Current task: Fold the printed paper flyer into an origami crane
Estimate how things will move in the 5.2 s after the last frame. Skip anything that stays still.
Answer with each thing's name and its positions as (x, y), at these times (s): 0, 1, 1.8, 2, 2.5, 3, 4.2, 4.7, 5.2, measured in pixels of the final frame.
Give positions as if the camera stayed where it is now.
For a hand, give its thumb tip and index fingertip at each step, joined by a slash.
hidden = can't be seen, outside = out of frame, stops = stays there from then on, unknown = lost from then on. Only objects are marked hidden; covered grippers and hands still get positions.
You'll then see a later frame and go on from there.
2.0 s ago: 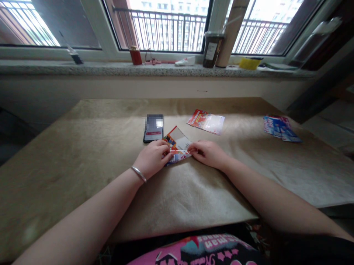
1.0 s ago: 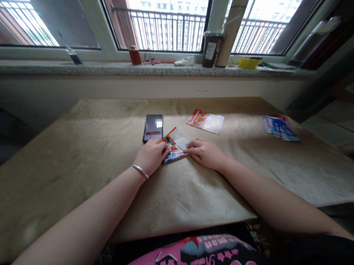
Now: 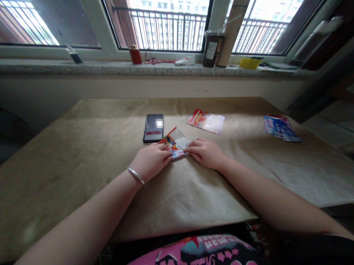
left hand: (172, 157)/(172, 157) (172, 156)/(170, 157) (172, 157)/(174, 155) (172, 157)/(174, 154) (173, 158)/(174, 153) (174, 159)/(178, 152) (176, 163)/(182, 154) stops

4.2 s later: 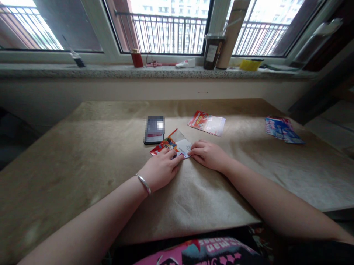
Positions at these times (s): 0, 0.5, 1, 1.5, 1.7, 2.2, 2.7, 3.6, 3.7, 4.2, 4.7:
right hand: (192, 155)/(189, 157) (191, 158)/(186, 159) (190, 159)/(186, 160) (193, 157)/(189, 158) (194, 156)/(191, 158) (198, 155)/(195, 157) (203, 154)/(199, 156) (208, 152)/(204, 154) (204, 153)/(199, 153) (192, 158)/(187, 161) (199, 156)/(195, 159)

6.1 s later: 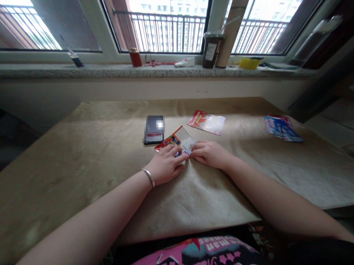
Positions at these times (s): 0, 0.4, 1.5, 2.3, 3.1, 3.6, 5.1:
colorful folded paper flyer: (181, 143) (182, 143) (182, 144) (182, 146) (182, 147) (183, 146) (191, 150)
left hand: (183, 166)/(189, 157) (183, 164)/(187, 157) (177, 162)/(177, 163) (171, 165)/(172, 168) (169, 167)/(168, 169) (171, 164)/(174, 160) (177, 162)/(182, 160)
right hand: (194, 156)/(190, 159) (193, 156)/(190, 159) (194, 157)/(191, 159) (195, 157)/(192, 160) (204, 154)/(200, 158) (211, 152)/(206, 156) (204, 143)/(199, 140)

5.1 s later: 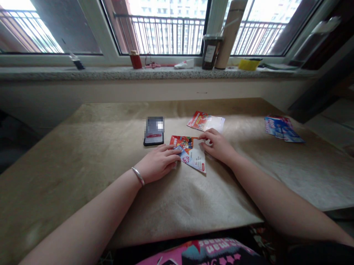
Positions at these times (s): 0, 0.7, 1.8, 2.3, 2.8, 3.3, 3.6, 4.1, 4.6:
colorful folded paper flyer: (190, 151) (186, 142) (192, 145) (195, 146) (195, 147) (195, 146) (195, 146) (196, 145) (199, 145)
left hand: (176, 164)/(181, 161) (178, 164)/(182, 156) (177, 168)/(183, 156) (179, 175)/(187, 154) (180, 176)/(186, 156) (179, 174)/(188, 156) (180, 179)/(187, 158) (179, 178)/(188, 159) (177, 170)/(186, 161)
right hand: (203, 144)/(198, 141) (198, 147)/(194, 141) (204, 156)/(203, 157) (201, 151)/(203, 153) (198, 149)/(199, 150) (200, 148)/(201, 150) (200, 148)/(201, 149) (188, 155)/(191, 153) (192, 152)/(195, 153)

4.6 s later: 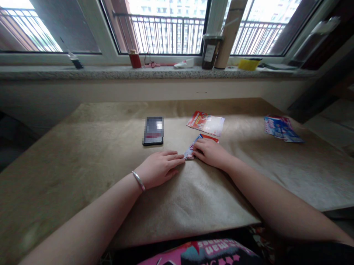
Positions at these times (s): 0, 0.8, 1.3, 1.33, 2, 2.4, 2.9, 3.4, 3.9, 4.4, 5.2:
right hand: (192, 153)/(195, 154) (189, 154)/(193, 154) (189, 154)/(193, 154) (189, 154)/(193, 154) (187, 155)/(190, 154) stops

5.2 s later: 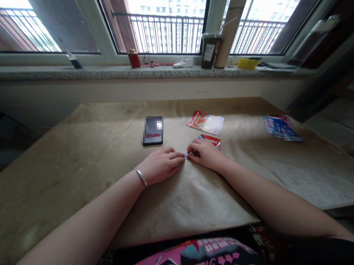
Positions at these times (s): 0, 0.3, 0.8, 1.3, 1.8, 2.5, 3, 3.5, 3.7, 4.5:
colorful folded paper flyer: (202, 145) (202, 145) (201, 144) (197, 145) (195, 145) (192, 146) stops
right hand: (188, 156)/(189, 154) (189, 157)/(186, 160) (193, 157)/(191, 161) (193, 157)/(188, 160) (187, 159)/(184, 159) (194, 157)/(192, 160) (191, 155)/(188, 157) (193, 155)/(191, 157) (195, 154)/(193, 157) (206, 151)/(204, 155)

